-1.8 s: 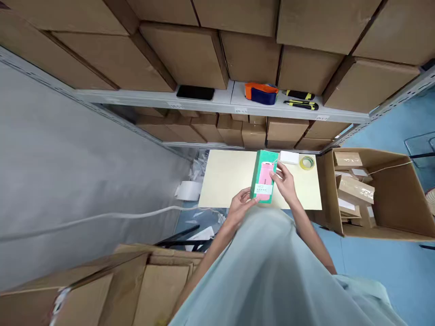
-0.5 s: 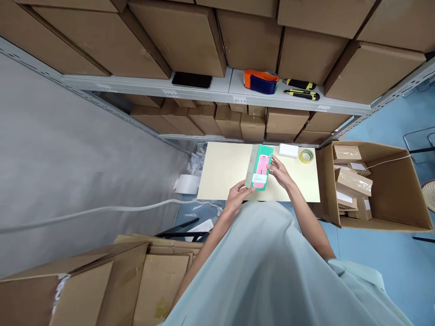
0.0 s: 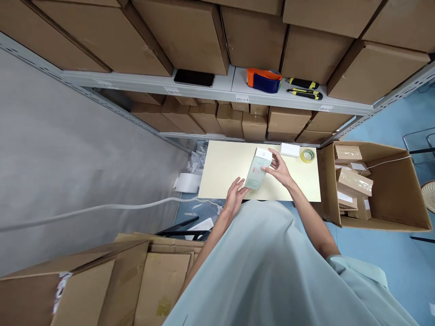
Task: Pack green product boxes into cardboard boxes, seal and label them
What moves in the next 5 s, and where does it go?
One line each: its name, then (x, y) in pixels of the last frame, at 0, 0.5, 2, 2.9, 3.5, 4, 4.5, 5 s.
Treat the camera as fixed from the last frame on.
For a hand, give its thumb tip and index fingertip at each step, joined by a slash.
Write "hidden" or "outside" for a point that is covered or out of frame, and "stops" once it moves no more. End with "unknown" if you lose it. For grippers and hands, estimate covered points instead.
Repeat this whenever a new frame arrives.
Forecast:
green product box with pink picture: (258, 169) (245, 184) (215, 156) (217, 148) stops
left hand: (242, 182)/(242, 179) (228, 165)/(233, 168) (212, 163)/(209, 163) (139, 210)/(151, 210) outside outside outside outside
right hand: (260, 169)/(265, 149) (260, 198)/(248, 196) (214, 165)/(219, 157) (219, 169)/(217, 169) (165, 271)/(162, 277) outside outside outside

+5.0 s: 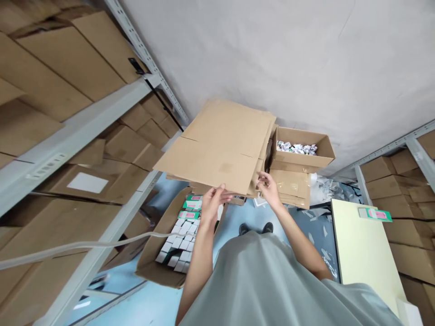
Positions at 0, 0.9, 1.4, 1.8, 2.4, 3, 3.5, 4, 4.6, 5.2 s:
small cardboard box with white label: hidden hidden hidden hidden (236, 141) (239, 141) (244, 141) (256, 152) (260, 121) (241, 151)
bunch of large flattened cardboard boxes: (217, 147) (206, 135) (220, 145) (205, 116) (203, 124) (201, 132) (199, 135) (193, 141) (205, 158) (201, 144)
left hand: (226, 184)/(222, 190) (221, 185)/(215, 191) (223, 179)/(218, 184) (194, 144)/(191, 150) unknown
right hand: (256, 180)/(258, 174) (259, 175)/(260, 170) (254, 173)/(252, 165) (261, 171)/(260, 168) (237, 158)/(241, 161) (225, 153)/(231, 161) (235, 151)/(234, 159) (267, 158)/(271, 163) (291, 137)/(288, 136) (260, 159)/(263, 162)

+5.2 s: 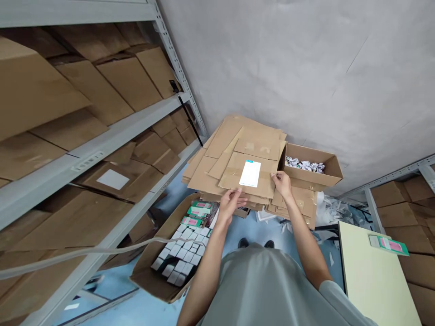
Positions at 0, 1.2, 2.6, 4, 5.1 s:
small cardboard box with white label: (253, 163) outside outside outside outside
left hand: (243, 187)/(239, 191) (400, 255)/(385, 248) (398, 275)/(400, 273) (405, 290)/(420, 294) (414, 296)/(414, 300)
right hand: (269, 172)/(272, 175) outside outside outside outside

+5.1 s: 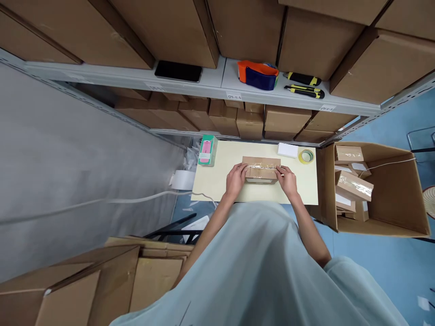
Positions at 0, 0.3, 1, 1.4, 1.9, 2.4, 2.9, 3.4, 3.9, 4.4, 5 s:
orange and blue tape dispenser: (258, 74) (258, 74) (258, 74) (258, 74) (258, 74) (256, 77) (267, 159) (270, 171) (270, 174) (274, 195) (260, 170)
left hand: (244, 170)/(248, 166) (243, 176)/(245, 171) (242, 174)/(243, 170) (242, 168)/(243, 163) (245, 91)/(237, 82) (246, 92)/(235, 81) (244, 162)/(246, 156) (246, 172)/(247, 165) (246, 173)/(248, 174) (246, 188)/(246, 191) (235, 172)/(231, 172)
right hand: (277, 171)/(274, 168) (276, 180)/(273, 171) (273, 178)/(270, 170) (272, 175)/(271, 167) (258, 94)/(264, 80) (252, 88)/(258, 82) (268, 169)/(271, 166) (273, 182)/(273, 177) (272, 185)/(274, 180) (278, 201)/(279, 197) (258, 177)/(270, 176)

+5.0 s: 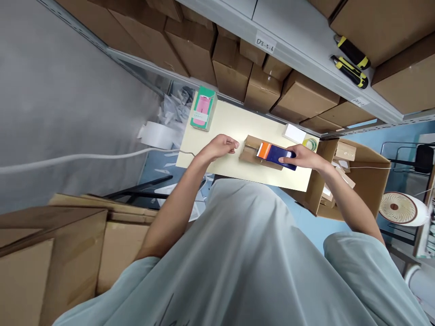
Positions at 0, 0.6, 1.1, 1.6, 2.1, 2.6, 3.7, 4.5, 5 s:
small cardboard box with white label: (260, 152) (260, 152) (263, 153) (264, 156) (265, 157) (282, 158) (276, 154) (256, 162) (253, 161)
orange and blue tape dispenser: (277, 155) (271, 152) (270, 152) (270, 155) (273, 158) (303, 172) (299, 171) (275, 167) (270, 163)
left hand: (242, 148)/(238, 147) (242, 147)/(238, 146) (246, 147)/(241, 145) (254, 166)/(250, 143) (252, 166)/(256, 137) (246, 172)/(245, 149) (284, 173)/(267, 152) (243, 175)/(254, 151) (243, 170)/(249, 147)
right hand: (276, 162)/(285, 162) (268, 159)/(280, 159) (268, 159)/(276, 159) (266, 162)/(275, 161) (265, 164)/(275, 162) (296, 176)/(305, 179) (299, 174)/(302, 178) (273, 173)/(279, 174) (266, 170)/(274, 169)

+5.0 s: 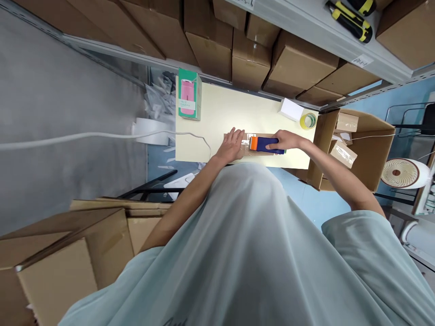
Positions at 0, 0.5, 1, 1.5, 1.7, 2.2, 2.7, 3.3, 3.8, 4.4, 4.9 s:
orange and blue tape dispenser: (267, 145) (277, 147) (300, 146) (299, 146) (296, 146) (291, 147) (295, 119) (305, 50) outside outside outside
left hand: (242, 156)/(244, 131) (242, 156)/(244, 133) (239, 157)/(244, 133) (239, 156)/(242, 133) (240, 155)/(241, 133) (271, 156)/(273, 135) (276, 157)/(273, 132) (298, 67)/(285, 4) (289, 16)/outside (249, 150)/(238, 144) (243, 140)/(240, 142)
right hand: (263, 153)/(272, 150) (275, 155)/(282, 153) (299, 152)/(302, 153) (297, 151)/(300, 152) (293, 151)/(296, 152) (288, 151)/(290, 150) unknown

